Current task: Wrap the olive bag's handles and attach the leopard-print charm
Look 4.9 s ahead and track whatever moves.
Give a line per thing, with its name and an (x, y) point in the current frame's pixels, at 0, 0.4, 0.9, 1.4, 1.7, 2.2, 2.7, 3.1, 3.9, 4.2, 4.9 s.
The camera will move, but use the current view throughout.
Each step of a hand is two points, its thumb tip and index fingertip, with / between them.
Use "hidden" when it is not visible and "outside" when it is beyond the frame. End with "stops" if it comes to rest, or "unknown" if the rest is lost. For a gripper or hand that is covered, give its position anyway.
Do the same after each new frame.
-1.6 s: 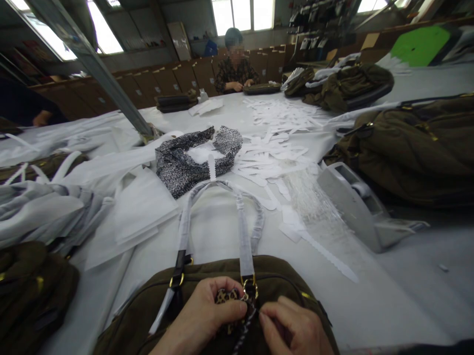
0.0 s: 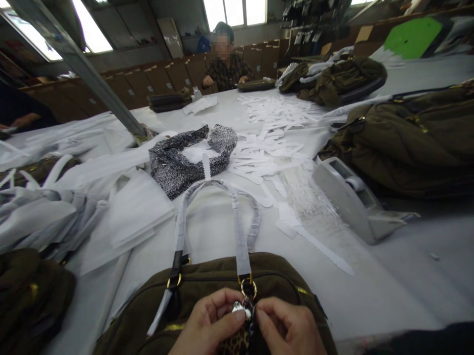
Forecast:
leopard-print charm: (238, 332) (240, 327) (254, 328) (252, 329) (257, 323) (257, 320) (256, 310) (251, 304) (259, 322) (257, 325) (256, 328)
left hand: (246, 311)/(247, 305) (251, 312)/(250, 297) (247, 299)/(247, 306) (252, 304)/(251, 304) (254, 310)/(252, 304) (250, 277)/(243, 303) (248, 279)/(242, 297) (238, 297)/(239, 310) (258, 296)/(251, 284) (257, 294)/(249, 279) (253, 283)/(254, 288)
right hand: (257, 311)/(252, 323) (257, 307)/(256, 325) (254, 303)/(255, 322) (253, 302)/(251, 319) (260, 290)/(261, 292) (258, 285)/(254, 283) (259, 282)/(253, 282) (273, 294)/(262, 290) (267, 283)/(260, 287) (279, 285)/(270, 293) (267, 284)/(257, 281)

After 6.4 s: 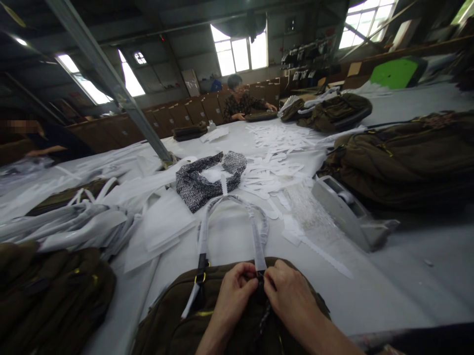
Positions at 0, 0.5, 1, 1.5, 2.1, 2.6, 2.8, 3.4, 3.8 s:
leopard-print charm: (262, 306) (260, 301) (260, 298) (253, 306) (258, 303) (262, 300) (266, 297) (255, 300) (253, 298)
left hand: (257, 280)/(257, 271) (258, 275)/(252, 269) (257, 273)/(251, 267) (234, 267)/(230, 267) (251, 280)/(256, 278) (244, 273)/(246, 277) (243, 272)/(246, 277) (241, 276)/(243, 279) (247, 279)/(250, 282)
right hand: (271, 277)/(268, 286) (266, 271)/(264, 282) (263, 268)/(261, 278) (256, 275)/(253, 267) (250, 279)/(248, 271) (285, 270)/(278, 260) (286, 271)/(289, 276) (258, 271)/(260, 258) (251, 276)/(254, 270)

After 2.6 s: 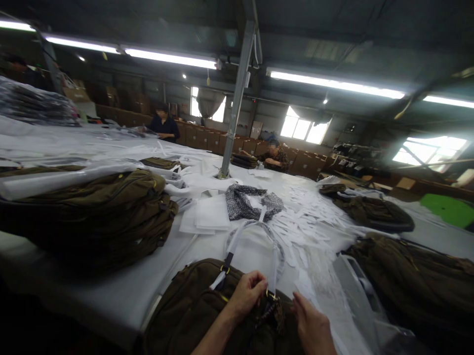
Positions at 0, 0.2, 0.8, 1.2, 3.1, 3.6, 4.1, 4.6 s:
leopard-print charm: (273, 313) (276, 312) (270, 306) (267, 305) hidden hidden (270, 303) (266, 314)
right hand: (297, 302)/(290, 295) (298, 304)/(296, 313) (285, 281)/(282, 278) (276, 284)/(273, 286) unknown

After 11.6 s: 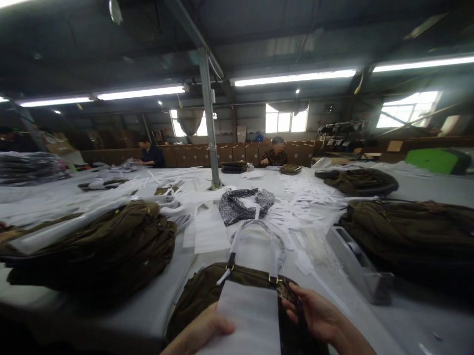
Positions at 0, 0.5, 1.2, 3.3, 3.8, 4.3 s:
leopard-print charm: (287, 295) (292, 286) (274, 298) (273, 304) hidden hidden
white foam wrapping sheet: (250, 319) (276, 312) (266, 317) (274, 307) (278, 319) (265, 316)
left hand: (230, 331)/(245, 308) (264, 317)/(274, 302) (271, 309)/(281, 303) (288, 306)/(287, 312) (285, 297)/(282, 308) (274, 298)/(272, 305)
right hand: (288, 284)/(285, 288) (282, 273)/(277, 276) (277, 293)/(276, 297) (290, 327)/(277, 315) (287, 336)/(275, 329) (292, 314)/(291, 328)

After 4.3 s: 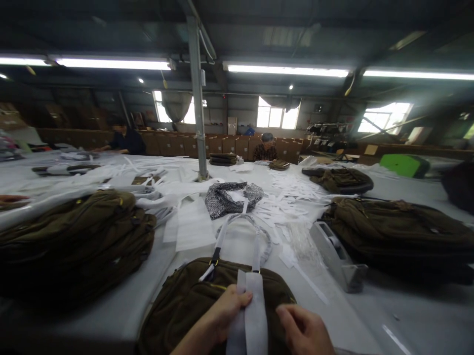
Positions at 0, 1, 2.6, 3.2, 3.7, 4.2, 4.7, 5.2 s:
white foam wrapping sheet: (250, 314) (250, 311) (250, 311) (251, 294) (251, 299) (251, 305) (251, 312) (252, 316)
piece of clear tape: hidden hidden hidden (346, 247) (351, 258) (370, 298) (252, 284) (251, 287)
right hand: (276, 310)/(274, 323) (251, 285)/(259, 298) (253, 279)/(257, 301) (344, 245)/(341, 254) (353, 255)/(355, 263) (371, 293)/(372, 303) (253, 283)/(258, 298) (252, 284)/(262, 293)

